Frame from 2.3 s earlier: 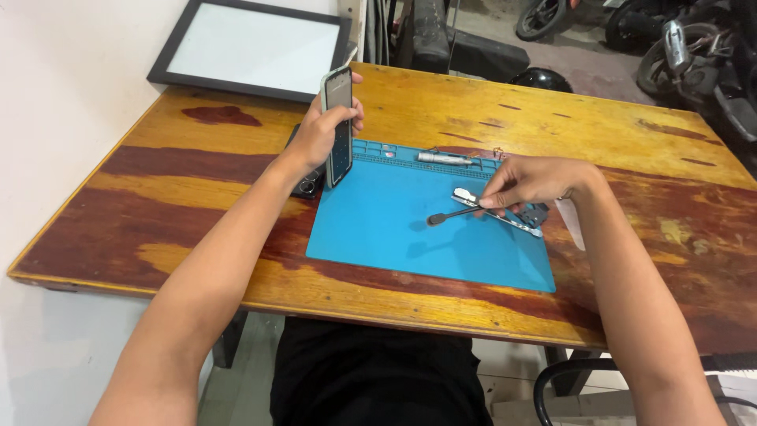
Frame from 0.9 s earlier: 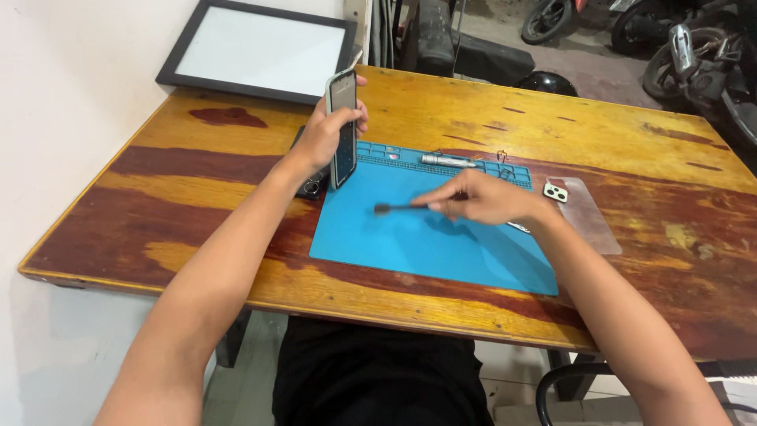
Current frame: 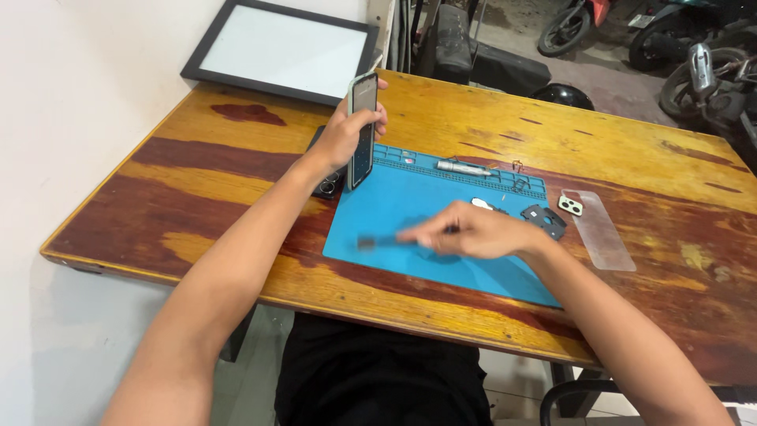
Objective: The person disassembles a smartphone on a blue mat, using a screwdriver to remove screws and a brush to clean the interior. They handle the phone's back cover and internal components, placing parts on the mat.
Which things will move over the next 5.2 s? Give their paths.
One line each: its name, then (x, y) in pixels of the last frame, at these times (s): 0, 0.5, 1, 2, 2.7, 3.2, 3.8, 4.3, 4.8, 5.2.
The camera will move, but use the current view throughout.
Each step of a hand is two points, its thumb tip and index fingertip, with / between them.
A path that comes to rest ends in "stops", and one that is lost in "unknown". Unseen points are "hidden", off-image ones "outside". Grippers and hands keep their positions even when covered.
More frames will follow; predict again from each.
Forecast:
opened smartphone body: (362, 130) (333, 115) (323, 116) (333, 117) (385, 155) (388, 157) (388, 156) (397, 163) (435, 232) (433, 236)
black cleaning brush: (408, 239) (424, 194) (403, 187) (469, 179) (524, 180) (488, 176) (496, 177) (453, 173) (448, 168) (399, 158)
left hand: (375, 112)/(385, 87) (327, 77)/(318, 63) (319, 75)/(301, 67) (316, 75)/(327, 63) (387, 110)/(413, 109) (386, 109)/(413, 110) (389, 111)/(415, 114) (408, 126)/(430, 119) (444, 271)/(479, 239) (450, 276)/(480, 241)
right hand: (421, 236)/(399, 230) (433, 211)/(428, 190) (417, 203)/(407, 187) (496, 182)/(494, 182) (546, 181)/(560, 192) (509, 175)/(517, 182) (517, 176)/(525, 183) (473, 179)/(483, 188) (467, 170)/(479, 181) (414, 160)/(431, 168)

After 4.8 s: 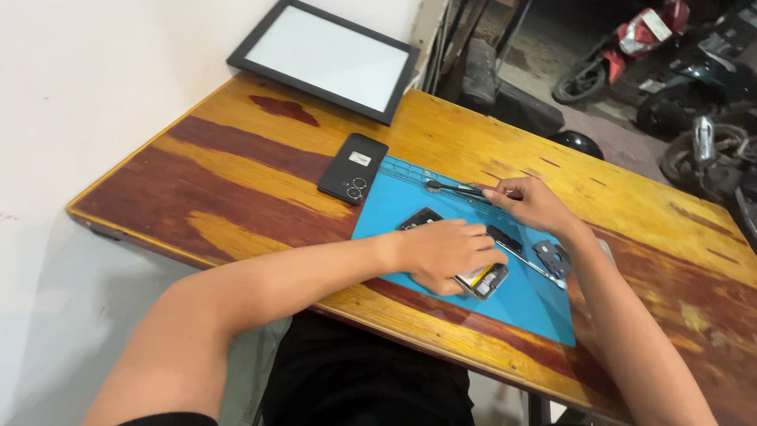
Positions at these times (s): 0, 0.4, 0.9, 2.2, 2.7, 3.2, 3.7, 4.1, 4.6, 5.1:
opened smartphone body: (455, 253) (454, 257) (449, 254) (404, 164) (412, 161) (388, 137) (379, 131) (363, 125) stops
black cleaning brush: (468, 192) (422, 178) (503, 200) (511, 180) (523, 188) (457, 197) (441, 196) (430, 203) (429, 211) (406, 240)
left hand: (461, 292)/(499, 263) (467, 297)/(500, 265) (466, 294)/(498, 261) (417, 124)/(427, 124) (424, 122)/(439, 125) (395, 104)/(400, 89) (396, 96)/(383, 76) (377, 89)/(352, 73) (377, 90)/(360, 78) (376, 87)/(362, 78)
right hand: (487, 195)/(497, 207) (437, 181)/(451, 191) (521, 202)/(527, 211) (531, 187)/(537, 201) (542, 193)/(554, 204) (473, 207)/(468, 196) (450, 209)/(445, 192) (448, 213)/(435, 201) (442, 219)/(429, 212) (424, 249)/(406, 239)

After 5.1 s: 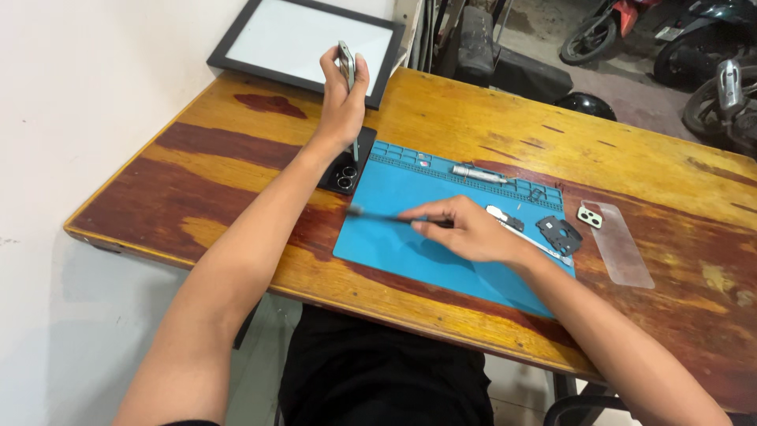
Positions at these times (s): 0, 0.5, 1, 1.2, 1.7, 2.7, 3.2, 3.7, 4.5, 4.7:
opened smartphone body: (350, 101) (350, 100) (353, 100) (381, 115) (384, 122) (387, 129) (386, 127) (385, 129) (380, 127) (378, 126)
black cleaning brush: (397, 219) (406, 235) (408, 234) (413, 228) (460, 215) (540, 228) (541, 228) (522, 222) (546, 264) (522, 237)
left hand: (362, 59)/(349, 49) (361, 58)/(351, 53) (359, 58)/(357, 49) (390, 78)/(391, 60) (397, 83)/(403, 72) (396, 85)/(408, 80) (393, 82)/(405, 82) (390, 87)/(403, 86) (385, 86)/(394, 89) (382, 86)/(394, 85)
right hand: (415, 228)/(398, 218) (435, 236)/(417, 236) (437, 240)/(417, 239) (440, 231)/(421, 230) (486, 214)/(471, 218) (570, 219)/(556, 220) (568, 218)/(564, 221) (548, 218)/(545, 220) (552, 242)/(577, 240) (550, 215)/(566, 224)

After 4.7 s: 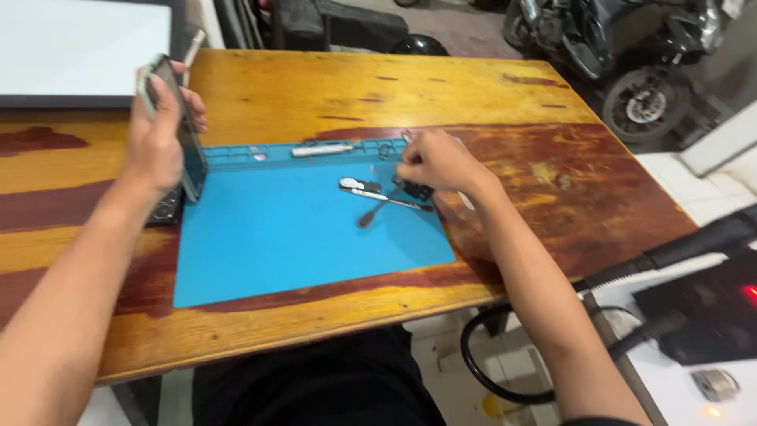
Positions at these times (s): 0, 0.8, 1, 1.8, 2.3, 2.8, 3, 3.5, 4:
opened smartphone body: (180, 128) (183, 125) (184, 123) (250, 166) (266, 175) (296, 174) (297, 178) (294, 180) (305, 183)
black cleaning brush: (387, 200) (410, 196) (434, 203) (356, 189) (369, 216) stops
thin silver metal strip: (390, 199) (390, 199) (390, 199) (390, 199) (390, 199) (382, 195) (379, 194) (378, 186) hidden
left hand: (156, 79)/(183, 73) (158, 77)/(189, 71) (163, 75)/(191, 69) (231, 101)/(291, 111) (232, 99)/(300, 117) (292, 143)/(296, 131) (297, 148)/(297, 130) (309, 151)/(300, 132) (315, 152)/(310, 135)
right hand: (406, 169)/(423, 173) (430, 175)/(440, 176) (451, 180)/(454, 177) (376, 203)/(373, 190) (377, 203)/(374, 196) (395, 202)/(383, 191) (394, 200)/(383, 189) (392, 198)/(380, 185) (345, 201)/(344, 196)

